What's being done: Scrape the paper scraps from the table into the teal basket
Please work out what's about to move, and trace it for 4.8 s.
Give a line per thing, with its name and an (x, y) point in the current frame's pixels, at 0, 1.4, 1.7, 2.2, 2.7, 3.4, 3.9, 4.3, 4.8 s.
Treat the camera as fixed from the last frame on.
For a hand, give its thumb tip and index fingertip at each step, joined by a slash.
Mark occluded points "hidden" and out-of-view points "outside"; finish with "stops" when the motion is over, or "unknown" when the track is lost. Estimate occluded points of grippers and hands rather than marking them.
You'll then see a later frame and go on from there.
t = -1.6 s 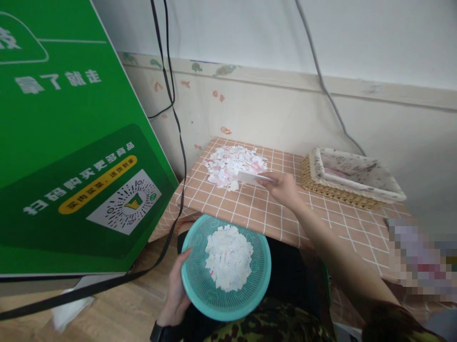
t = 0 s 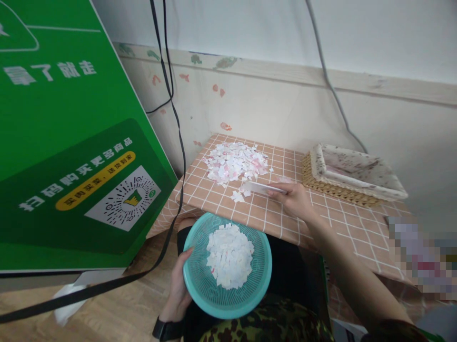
white scraper card: (263, 190) (254, 180) (264, 189) (277, 186) (278, 184) (275, 200) (272, 213) (268, 214) (265, 186)
left hand: (196, 251)/(201, 248) (196, 252)/(200, 250) (198, 252)/(203, 250) (201, 253)/(205, 251) (201, 253)/(205, 250) (202, 247)/(205, 245) stops
right hand: (271, 191)/(266, 188) (262, 178)/(260, 177) (276, 188)/(271, 187) (286, 187)/(282, 185) (287, 187)/(282, 182) (283, 206)/(276, 200) (283, 219)/(276, 211) (280, 224)/(270, 214) (275, 191)/(270, 186)

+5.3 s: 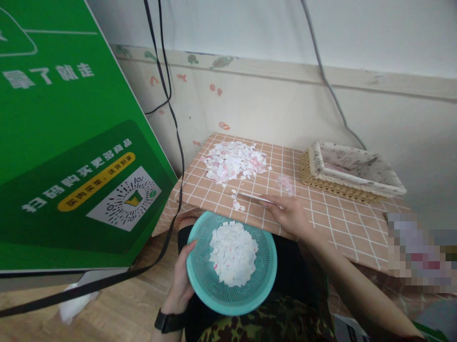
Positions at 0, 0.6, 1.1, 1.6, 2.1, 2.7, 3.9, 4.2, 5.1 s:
white scraper card: (256, 200) (259, 185) (250, 183) (248, 178) (247, 178) (259, 181) (260, 191) (257, 179) (266, 188)
right hand: (269, 203)/(261, 198) (268, 190)/(263, 184) (260, 185)/(256, 180) (255, 180)/(247, 177) (256, 181)/(250, 178) (268, 182)/(264, 178) (272, 196)/(266, 191) (264, 183)/(260, 178) (273, 188)/(272, 184)

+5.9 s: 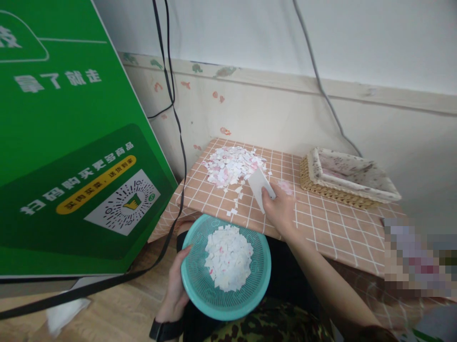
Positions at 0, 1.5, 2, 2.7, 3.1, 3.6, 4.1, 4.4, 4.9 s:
white scraper card: (261, 189) (239, 202) (234, 225) (267, 180) (256, 188) (225, 182) (226, 177) (225, 178) (234, 178)
right hand: (267, 189)/(265, 185) (251, 203)/(244, 201) (253, 236)/(239, 226) (277, 184)/(273, 180) (264, 189)/(260, 185) (234, 184)/(228, 181) (237, 175)/(231, 174) (235, 177)/(229, 177) (242, 177)/(236, 176)

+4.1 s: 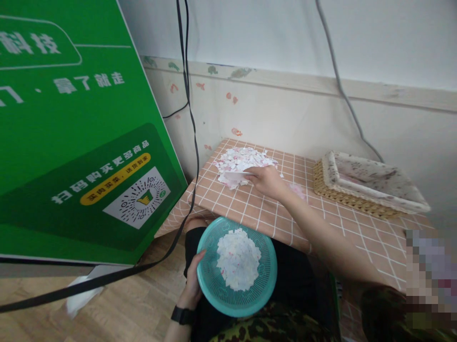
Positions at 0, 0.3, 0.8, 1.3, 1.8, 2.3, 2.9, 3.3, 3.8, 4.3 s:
white scraper card: (238, 178) (237, 179) (246, 179) (239, 185) (260, 194) (264, 200) (261, 198) (258, 199) (255, 199) (260, 196)
right hand: (249, 176)/(243, 175) (247, 178)/(241, 177) (254, 178)/(248, 177) (249, 186)/(241, 185) (272, 194)/(266, 193) (273, 199)/(270, 199) (269, 198)/(266, 197) (266, 199)/(263, 200) (266, 202)/(261, 201) (269, 196)/(264, 195)

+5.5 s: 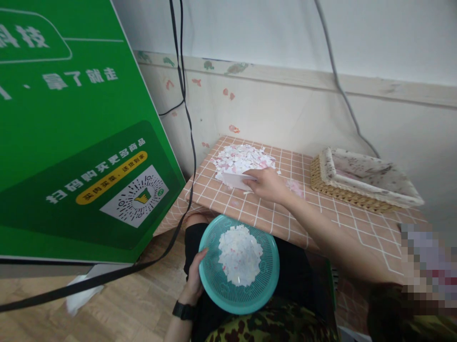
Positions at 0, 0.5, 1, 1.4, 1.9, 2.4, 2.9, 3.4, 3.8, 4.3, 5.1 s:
white scraper card: (238, 181) (244, 180) (244, 182) (245, 182) (255, 177) (255, 179) (268, 187) (264, 189) (266, 191) (281, 201) (277, 182)
right hand: (247, 181)/(242, 180) (253, 179)/(248, 178) (252, 179)/(247, 178) (252, 180)/(247, 178) (262, 174)/(257, 172) (262, 176)/(258, 174) (274, 182)/(270, 180) (271, 186)/(265, 184) (272, 188)/(268, 185) (289, 198)/(287, 192) (287, 182)/(283, 177)

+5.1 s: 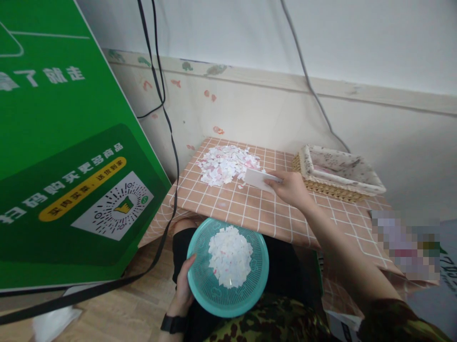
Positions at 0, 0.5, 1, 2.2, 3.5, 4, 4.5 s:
white scraper card: (261, 181) (261, 180) (260, 184) (246, 208) (246, 189) (236, 184) (221, 184)
right hand: (269, 180)/(265, 175) (269, 180)/(265, 175) (268, 182)/(264, 179) (258, 226)/(244, 213) (256, 191)/(250, 187) (244, 183)/(240, 183) (229, 184)/(224, 183)

